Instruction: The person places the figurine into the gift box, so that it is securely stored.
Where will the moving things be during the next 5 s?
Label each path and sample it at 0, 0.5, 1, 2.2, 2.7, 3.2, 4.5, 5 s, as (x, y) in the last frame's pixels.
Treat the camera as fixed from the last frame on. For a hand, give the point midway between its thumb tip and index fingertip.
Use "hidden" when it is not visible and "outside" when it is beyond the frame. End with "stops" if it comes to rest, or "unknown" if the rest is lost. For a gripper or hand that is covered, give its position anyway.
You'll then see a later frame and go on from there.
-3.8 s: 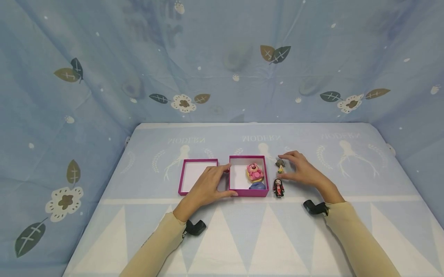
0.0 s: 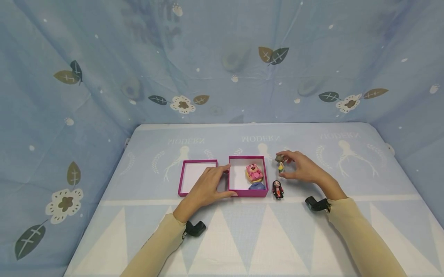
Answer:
grey-headed figurine in yellow shirt: (280, 163) (279, 162) (276, 159) (265, 159) (255, 162) (247, 168) (240, 171) (239, 172)
right hand: (277, 166) (276, 164) (272, 161) (263, 161) (253, 164) (243, 169) (236, 172) (235, 173)

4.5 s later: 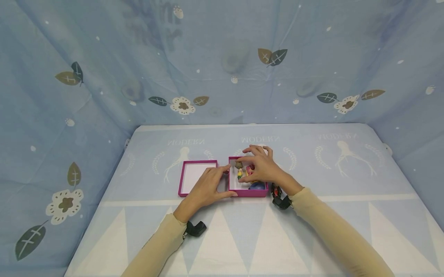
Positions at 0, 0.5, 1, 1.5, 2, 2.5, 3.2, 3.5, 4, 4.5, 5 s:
right hand: (236, 172) (235, 173) (235, 174) (234, 174) (234, 174) (234, 175) (239, 179) stops

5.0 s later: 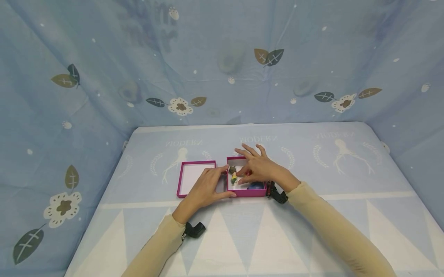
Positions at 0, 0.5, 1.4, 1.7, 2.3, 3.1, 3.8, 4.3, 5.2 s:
black-haired girl figurine: (271, 189) (271, 189) (271, 189) (271, 189) (271, 188) (272, 186) (276, 179) (277, 174) (259, 166)
right hand: (237, 180) (244, 175) (276, 174) (274, 184) (269, 189) (268, 188) (273, 181) (274, 176) (257, 168)

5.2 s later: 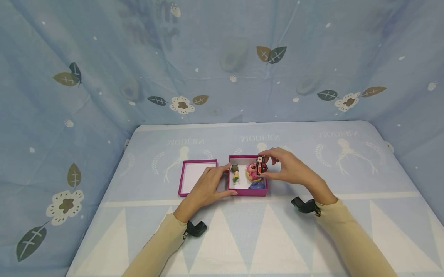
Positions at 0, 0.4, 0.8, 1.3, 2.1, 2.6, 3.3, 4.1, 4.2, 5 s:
black-haired girl figurine: (262, 165) (257, 165) (251, 168) (245, 168) (239, 175) (241, 177) (242, 179) stops
right hand: (259, 167) (254, 167) (248, 169) (243, 168) (236, 176) (237, 178) (239, 181) stops

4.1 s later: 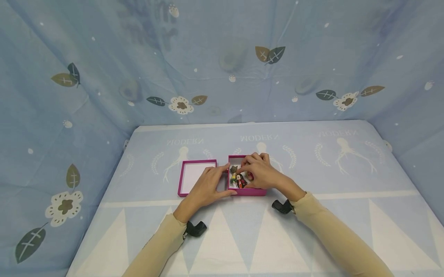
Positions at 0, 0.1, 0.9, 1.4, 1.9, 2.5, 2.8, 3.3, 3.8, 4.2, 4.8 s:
left hand: (231, 179) (231, 179) (231, 179) (231, 179) (231, 179) (231, 179) (231, 179) (229, 176) (193, 172) (184, 178) (185, 182)
right hand: (238, 183) (238, 183) (239, 183) (239, 183) (240, 182) (240, 182) (240, 182) (237, 178) (212, 180) (208, 183) (208, 183)

